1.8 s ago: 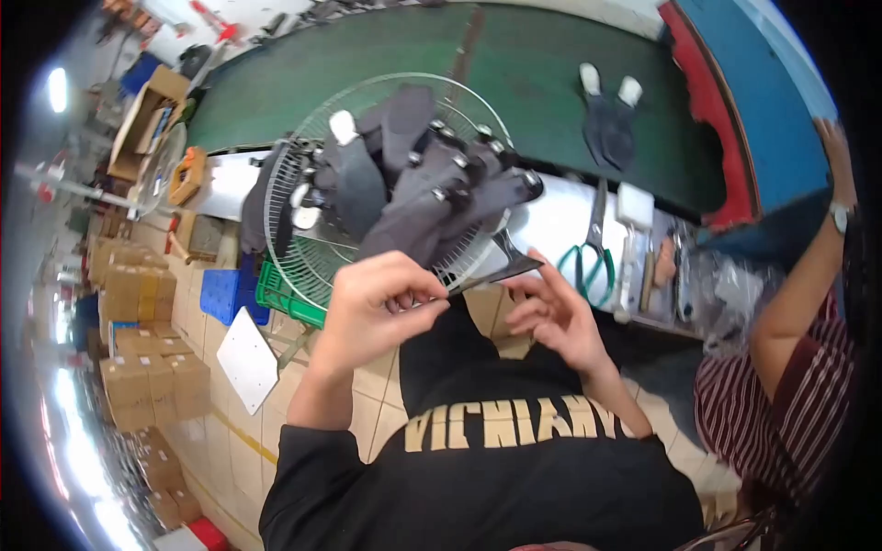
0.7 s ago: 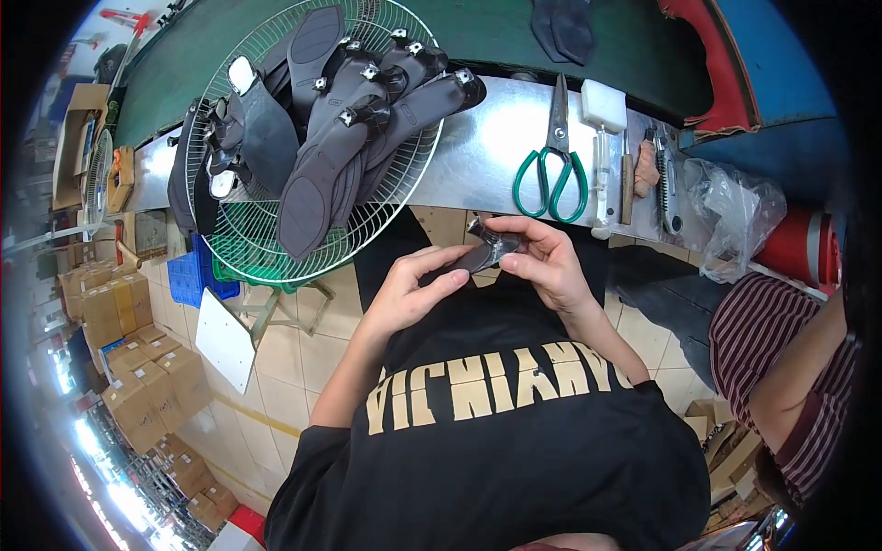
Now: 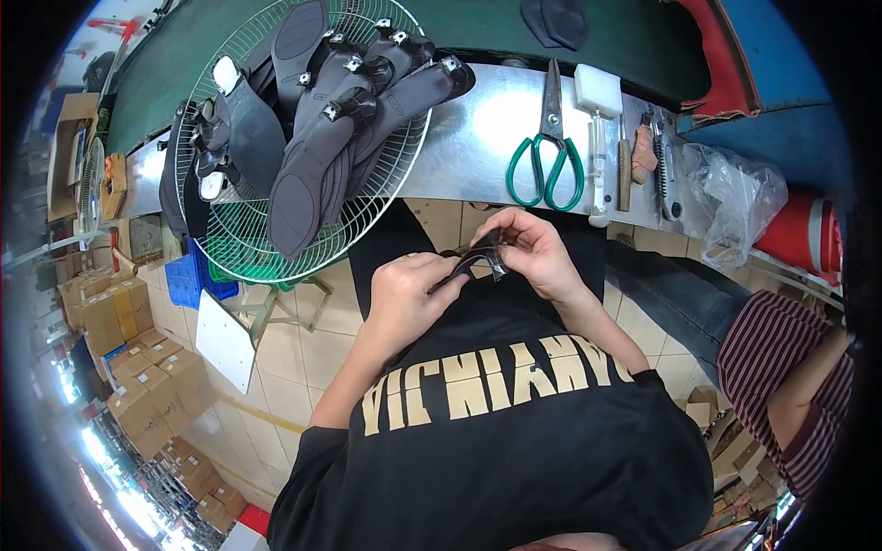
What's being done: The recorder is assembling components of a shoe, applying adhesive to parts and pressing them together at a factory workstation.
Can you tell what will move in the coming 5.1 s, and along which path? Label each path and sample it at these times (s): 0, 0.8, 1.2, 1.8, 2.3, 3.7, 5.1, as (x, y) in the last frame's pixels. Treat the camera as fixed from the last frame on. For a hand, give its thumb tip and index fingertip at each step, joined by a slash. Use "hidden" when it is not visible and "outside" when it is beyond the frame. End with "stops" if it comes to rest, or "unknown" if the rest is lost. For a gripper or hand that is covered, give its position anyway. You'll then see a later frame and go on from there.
black heeled shoe sole: (463, 264) (456, 259) (473, 250) (451, 244) (447, 234) (430, 269) (428, 264)
clear glue syringe: (598, 165) (598, 165) (598, 165) (596, 155) (561, 212) (540, 253) (545, 255)
white sponge block: (598, 90) (598, 90) (598, 90) (598, 90) (498, 145) (418, 257) (404, 247)
left hand: (462, 281)/(456, 267) (463, 271)/(463, 254) (463, 274)/(474, 246) (455, 263)/(453, 206) (455, 262)/(453, 205) (447, 278)/(447, 249) (445, 264)/(432, 233)
right hand: (498, 253)/(485, 235) (495, 253)/(482, 238) (496, 248)/(487, 230) (590, 179)/(599, 149) (575, 235)/(567, 198) (563, 262)/(544, 240) (563, 266)/(550, 244)

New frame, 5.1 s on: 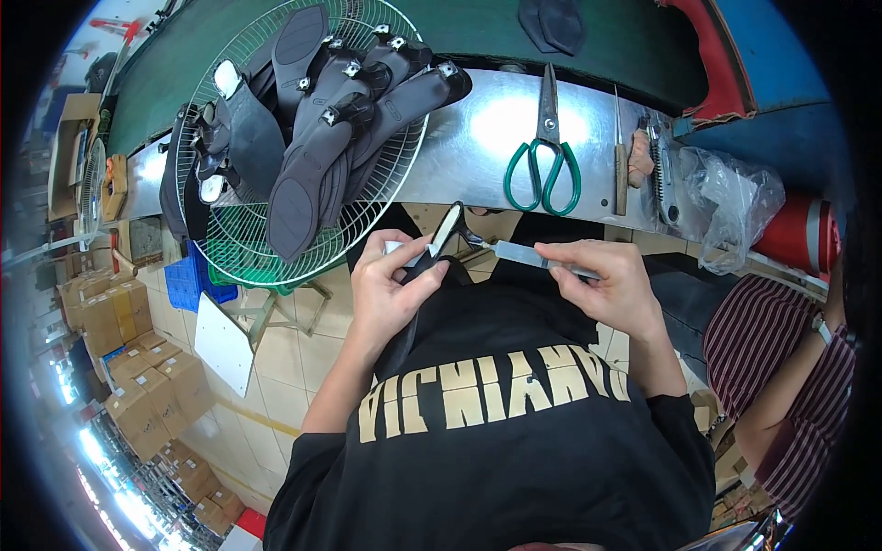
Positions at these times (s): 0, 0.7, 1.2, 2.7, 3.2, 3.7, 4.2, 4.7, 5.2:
black heeled shoe sole: (425, 269) (411, 267) (425, 251) (437, 107) (599, 19) stops
black heeled shoe sole: (248, 129) (248, 129) (248, 129) (248, 129) (248, 129) (240, 110) (432, 231) (451, 237) (428, 272)
clear glue syringe: (540, 259) (556, 268) (535, 271) (588, 160) stops
white sponge block: (401, 252) (445, 272) (457, 255) (575, 86) stops
left hand: (442, 269)/(429, 238) (414, 265)/(440, 261) (433, 251)/(453, 240) (332, 131)/(393, 107) (218, 152)/(207, 136) (249, 84)/(202, 59) (406, 283)/(440, 218) (439, 246)/(451, 226) (433, 251)/(449, 241)
right hand: (559, 270)/(546, 248) (579, 278)/(563, 256) (553, 279)/(537, 258) (474, 189)/(467, 139) (592, 42)/(593, 30) (569, 80)/(558, 50) (489, 246)/(475, 155) (482, 258)/(491, 204) (479, 260)/(471, 227)

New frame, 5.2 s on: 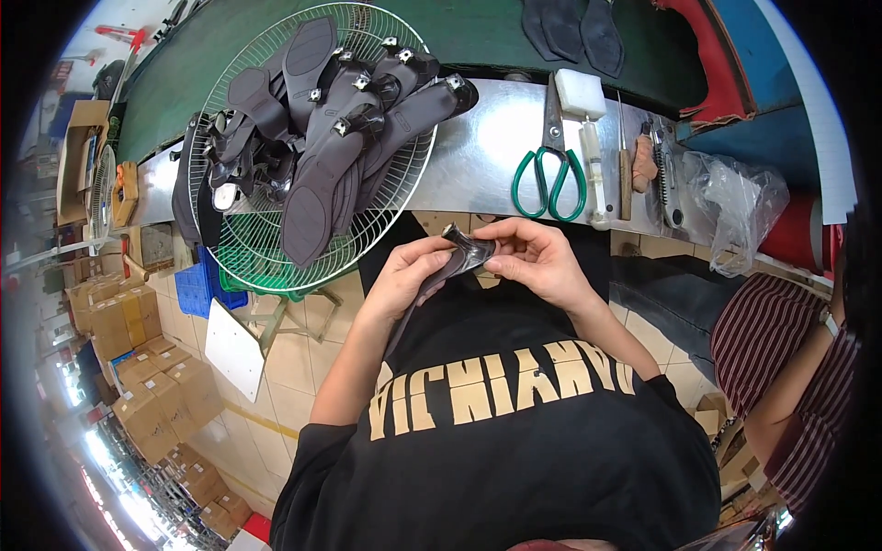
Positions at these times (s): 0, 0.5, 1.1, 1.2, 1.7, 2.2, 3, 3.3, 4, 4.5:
black heeled shoe sole: (438, 277) (435, 273) (213, 203) (155, 175) (184, 178) stops
black heeled shoe sole: (320, 179) (320, 179) (320, 179) (320, 179) (320, 179) (320, 179) (330, 179) (374, 194) (492, 217) (483, 232)
left hand: (443, 256)/(459, 246) (443, 253)/(459, 249) (236, 248)/(183, 199) (176, 205)/(139, 193) (148, 160)/(137, 145) unknown
right hand: (488, 264)/(480, 233) (485, 265)/(476, 237) (484, 222)/(469, 155) (494, 210)/(475, 167) (509, 188)/(491, 168) (422, 193)/(405, 176) (370, 135)/(358, 104) (433, 159)/(427, 129) (523, 226)/(529, 191) (513, 241)/(519, 210)

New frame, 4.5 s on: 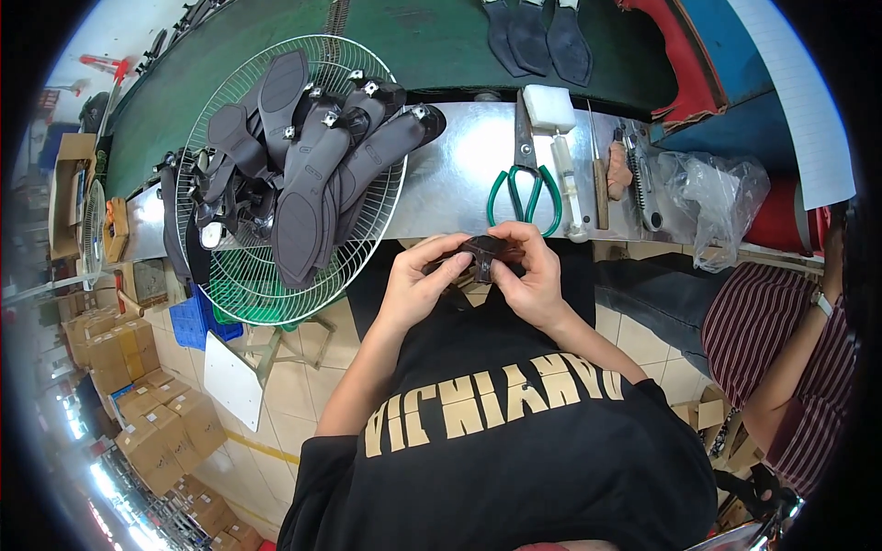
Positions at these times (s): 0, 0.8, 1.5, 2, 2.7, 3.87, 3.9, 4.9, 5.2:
black heeled shoe sole: (463, 255) (456, 256) (427, 257) (422, 246) (441, 277) (442, 300) (442, 300) (417, 348) (376, 378)
clear glue syringe: (568, 182) (568, 182) (570, 177) (560, 204) (534, 281) (524, 300) (524, 299) (480, 187) (443, 270)
white sponge block: (549, 107) (549, 107) (549, 107) (526, 115) (438, 245) (440, 264) (440, 264) (420, 329) (389, 362)
left hand: (464, 259)/(468, 243) (453, 237)/(462, 208) (435, 254)/(448, 248) (432, 261)/(426, 210) (446, 296)/(448, 263) (443, 313)/(451, 285) (444, 313)/(451, 285) (426, 372)/(422, 341) (394, 407)/(356, 364)
right hand: (492, 262)/(495, 231) (477, 256)/(477, 204) (574, 195)/(578, 163) (563, 227)/(566, 183) (550, 296)/(528, 266) (552, 312)/(527, 294) (552, 312)/(526, 294) (509, 188)/(452, 185) (473, 253)/(414, 255)

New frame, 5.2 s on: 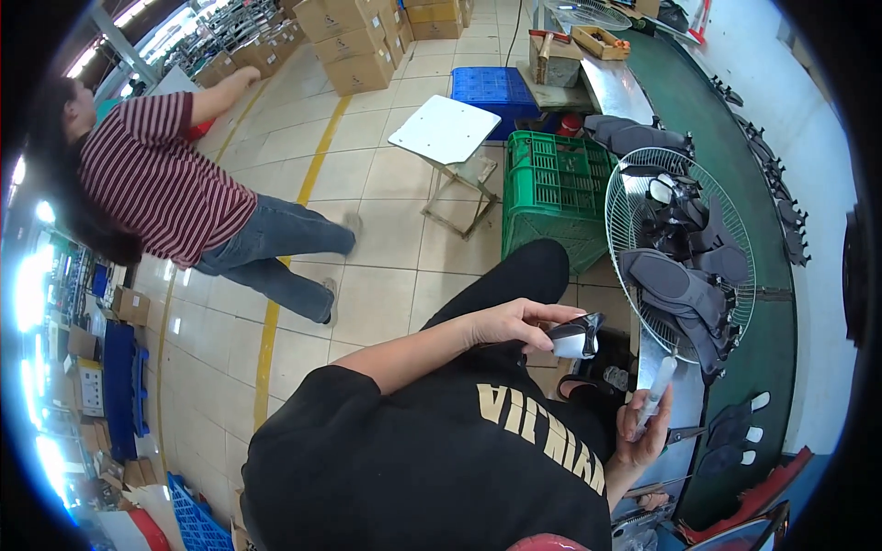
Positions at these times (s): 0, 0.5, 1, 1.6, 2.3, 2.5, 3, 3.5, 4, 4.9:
black heeled shoe sole: (565, 332) (603, 350) (579, 327) (555, 292) (569, 316) (566, 316) (563, 312) (563, 304) (554, 262) (567, 254)
clear glue syringe: (653, 395) (674, 409) (664, 364) (615, 343) (609, 360) (608, 363) (623, 356) (607, 347) (638, 320) (631, 328)
white sponge block: (571, 343) (606, 356) (581, 342) (579, 275) (593, 299) (592, 300) (590, 299) (571, 285) (584, 283) (608, 247)
left hand: (548, 349)/(584, 318) (585, 359)/(612, 348) (557, 343)/(590, 324) (546, 302)/(570, 295) (561, 324)/(582, 318) (559, 324)/(579, 319) (555, 320)/(578, 318) (549, 318)/(570, 300) (547, 268)/(578, 268) (569, 224)/(610, 238)
right hand: (669, 416)/(666, 377) (679, 428)/(682, 392) (678, 380)/(674, 345) (618, 371)/(626, 341) (611, 386)/(616, 358) (612, 390)/(616, 362) (627, 384)/(632, 359) (616, 365)/(622, 341) (641, 338)/(645, 312) (631, 351)/(640, 329)

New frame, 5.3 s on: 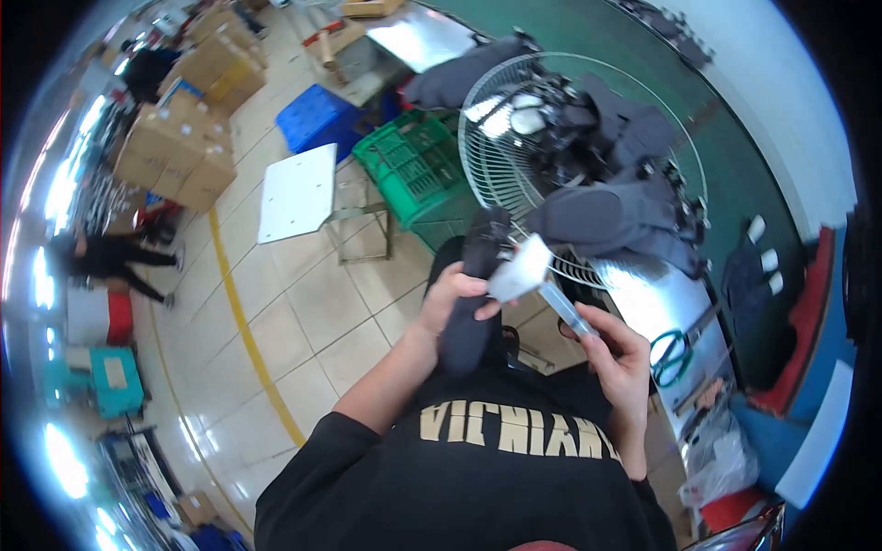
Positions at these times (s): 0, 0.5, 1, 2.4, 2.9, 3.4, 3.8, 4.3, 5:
black heeled shoe sole: (473, 289) (474, 290) (480, 279) (493, 321) (496, 315) (504, 311) (505, 308) (506, 297) (507, 295)
clear glue syringe: (569, 313) (568, 323) (596, 330) (576, 346) (586, 337) (593, 332) (593, 330) (586, 324) (585, 330)
white sponge block: (520, 269) (515, 285) (500, 285) (512, 342) (514, 336) (523, 325) (529, 317) (532, 300) (519, 281)
left hand: (478, 283)/(512, 262) (489, 292)/(505, 269) (477, 283)/(481, 242) (495, 339)/(521, 314) (505, 332)/(522, 312) (516, 317)/(528, 298) (519, 311)/(528, 287) (521, 303)/(523, 269) (524, 302)/(519, 262)
right hand: (586, 338)/(579, 311) (582, 348)/(579, 318) (615, 355)/(609, 327) (599, 361)/(585, 341) (607, 350)/(597, 329) (607, 341)/(600, 322) (606, 341)/(599, 321) (600, 339)/(595, 319) (596, 348)/(595, 325)

